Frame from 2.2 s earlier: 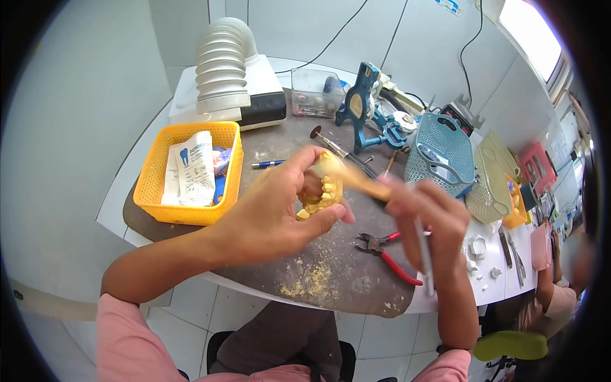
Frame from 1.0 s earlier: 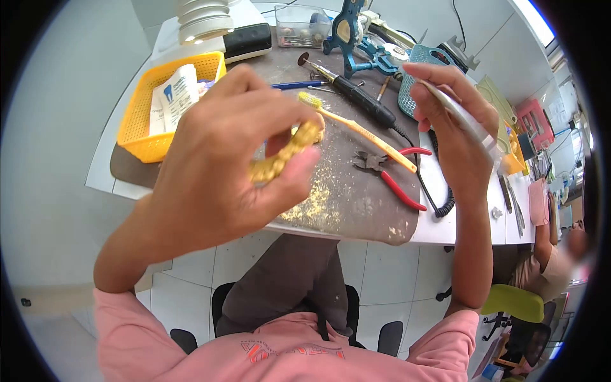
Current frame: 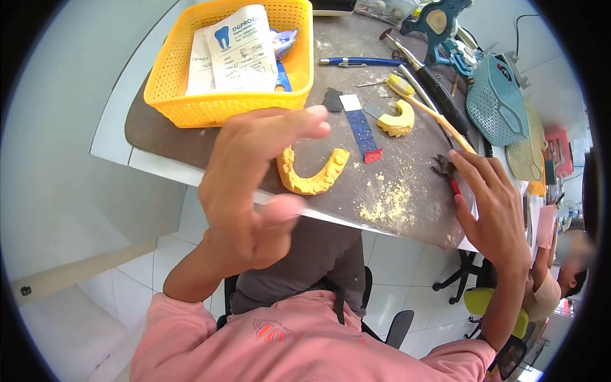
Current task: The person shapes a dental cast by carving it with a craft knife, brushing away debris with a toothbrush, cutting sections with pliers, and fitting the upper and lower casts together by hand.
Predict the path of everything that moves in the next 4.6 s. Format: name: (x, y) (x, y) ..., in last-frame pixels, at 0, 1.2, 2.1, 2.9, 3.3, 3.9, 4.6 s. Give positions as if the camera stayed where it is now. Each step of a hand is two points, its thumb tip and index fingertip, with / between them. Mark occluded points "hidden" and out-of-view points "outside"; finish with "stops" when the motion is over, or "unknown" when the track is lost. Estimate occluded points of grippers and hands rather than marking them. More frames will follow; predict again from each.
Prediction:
yellow full-arch dental cast: (311, 178) (311, 178) (308, 281) (305, 294) (309, 299) (314, 298) (319, 299)
red-handled cutting pliers: (453, 179) (427, 307) (359, 280) (348, 283) (350, 282) (361, 282) (373, 283)
left hand: (324, 202)/(318, 132) (340, 181)/(288, 130) (333, 289)/(293, 238) (335, 291)/(288, 264) (338, 290)/(294, 277) (341, 294)/(302, 269) (345, 296)/(309, 272)
right hand: (467, 198)/(459, 159) (431, 313)/(408, 307) (354, 298)/(339, 286) (335, 294)/(335, 276) (339, 290)/(340, 268) (354, 287)/(354, 262) (358, 288)/(364, 264)

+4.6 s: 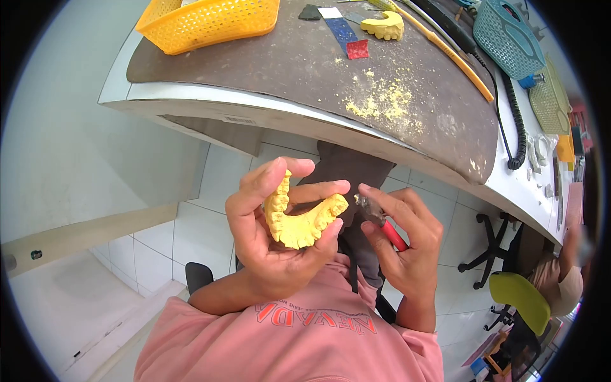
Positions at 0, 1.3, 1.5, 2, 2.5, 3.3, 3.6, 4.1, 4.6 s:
yellow full-arch dental cast: (300, 221) (302, 217) (305, 223) (309, 215) (257, 110) (335, 63) (330, 68) (309, 65) (309, 65)
silver craft knife: (424, 16) (424, 16) (424, 16) (424, 16) (424, 16) (424, 16) (424, 16) (444, 1) (554, 125)
red-handled cutting pliers: (383, 223) (374, 228) (378, 230) (382, 227) (481, 136) (456, 91) stops
left hand: (338, 224)/(274, 164) (338, 228)/(283, 158) (337, 234)/(288, 156) (342, 229)/(302, 147) (321, 107)/outside (322, 84)/(342, 48) (315, 88)/(354, 66) (281, 205)/(247, 180) (330, 253)/(317, 205)
right hand: (363, 227)/(365, 186) (365, 230)/(368, 180) (374, 230)/(374, 183) (377, 229)/(377, 182) (489, 155)/(497, 125) (451, 26)/(444, 20) (451, 14)/(444, 11) outside (561, 121)/(568, 120)

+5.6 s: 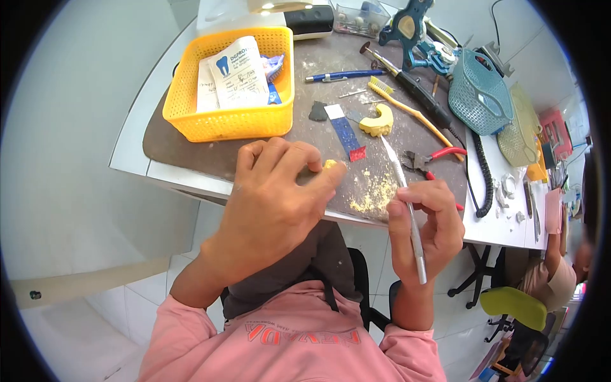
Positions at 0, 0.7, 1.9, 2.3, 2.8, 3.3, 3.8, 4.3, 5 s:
yellow full-arch dental cast: (323, 167) (287, 135) (308, 165) (307, 169) (309, 168) (310, 182) (350, 156) (345, 164) (338, 180)
silver craft knife: (407, 208) (422, 204) (380, 219) (375, 222) (378, 219) (396, 222) (394, 220) (391, 225) (388, 233)
left hand: (320, 195)/(336, 169) (295, 130)/(287, 119) (317, 186)/(335, 171) (313, 184)/(334, 170) (314, 183)/(335, 170) (324, 188)/(318, 150) (371, 170)/(367, 137) (361, 170)/(361, 164) (376, 196)/(350, 178)
right hand: (390, 201)/(403, 193) (405, 199)/(417, 192) (366, 206)/(381, 197) (360, 206)/(377, 204) (359, 206)/(373, 195) (370, 208)/(387, 192) (371, 190)/(401, 181) (371, 193)/(387, 185) (361, 202)/(383, 200)

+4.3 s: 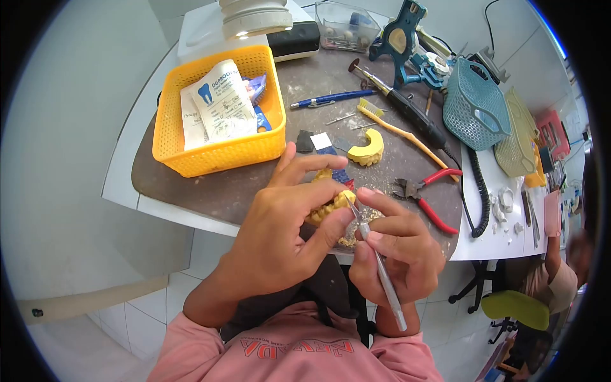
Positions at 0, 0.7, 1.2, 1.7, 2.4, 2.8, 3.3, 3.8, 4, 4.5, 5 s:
yellow full-arch dental cast: (329, 203) (323, 221) (315, 227) (320, 227) (312, 228) (315, 229) (317, 227) (315, 226) (313, 227) (315, 227) (320, 216)
silver craft knife: (377, 264) (374, 269) (373, 273) (378, 274) (379, 273) (383, 270) (379, 271) (376, 268) (376, 266) (379, 268) (402, 269)
left hand: (346, 211)/(347, 201) (360, 240)/(336, 216) (341, 243)/(335, 220) (357, 252)/(341, 216) (340, 241)/(338, 219) (344, 243)/(338, 216) (350, 246)/(340, 214) (346, 241)/(341, 209) (345, 242)/(340, 210) (343, 237)/(337, 213) (363, 248)/(341, 221)
right hand: (355, 236)/(372, 229) (345, 244)/(367, 244) (341, 249)/(365, 250) (345, 252)/(371, 253) (345, 251)/(367, 250) (348, 244)/(370, 247) (348, 251)/(373, 255) (342, 252)/(367, 250) (343, 247)/(365, 248) (346, 246)/(370, 250) (368, 244)/(397, 235)

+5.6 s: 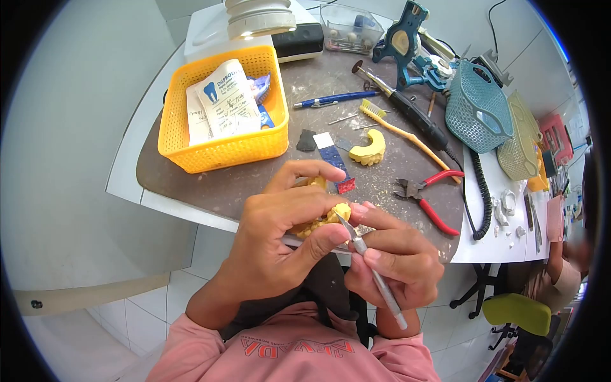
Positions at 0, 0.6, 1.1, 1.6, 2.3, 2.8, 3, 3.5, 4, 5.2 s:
yellow full-arch dental cast: (321, 214) (323, 213) (322, 212) (297, 201) (287, 199) (299, 218) (307, 204) (314, 199) (301, 201) (298, 206)
silver craft knife: (373, 270) (386, 272) (379, 265) (419, 254) (406, 254) (408, 256) (398, 259) (383, 267) (369, 264) (369, 270)
left hand: (358, 239)/(347, 209) (354, 239)/(350, 213) (352, 241)/(345, 217) (318, 227)/(315, 170) (313, 224)/(277, 166) (318, 248)/(320, 191) (322, 201)/(332, 175) (325, 192)/(340, 180) (351, 221)/(331, 185) (344, 227)/(322, 162)
right hand: (339, 249)/(369, 248) (355, 262)/(387, 247) (348, 236)/(372, 235) (410, 228)/(426, 221) (384, 224)/(403, 217) (376, 227)/(398, 215) (372, 236)/(394, 224) (355, 232)/(377, 233) (340, 236)/(363, 238) (336, 247)/(360, 250)

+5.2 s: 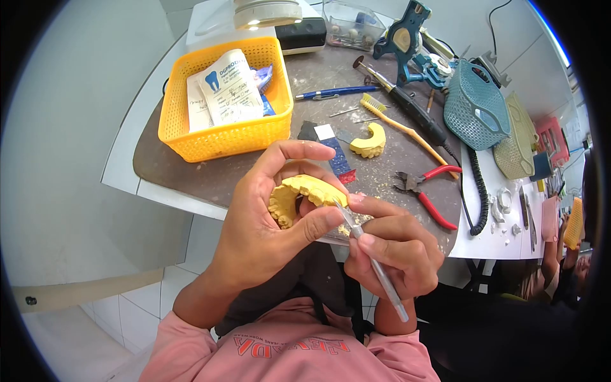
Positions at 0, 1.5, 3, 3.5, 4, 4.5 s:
yellow full-arch dental cast: (302, 194) (303, 206) (314, 198) (303, 187) (292, 161) (318, 148)
silver craft knife: (372, 260) (370, 275) (415, 254) (535, 220) (416, 103) (390, 110)
left hand: (348, 216)/(325, 151) (340, 228)/(310, 144) (324, 202)/(340, 180) (306, 202)/(329, 168) (287, 165)/(301, 143) (295, 142)/(321, 108)
right hand: (339, 237)/(364, 239) (355, 254)/(381, 256) (422, 222)/(404, 220) (533, 227)/(507, 162) (415, 124)/(412, 92) (398, 299)/(391, 278)

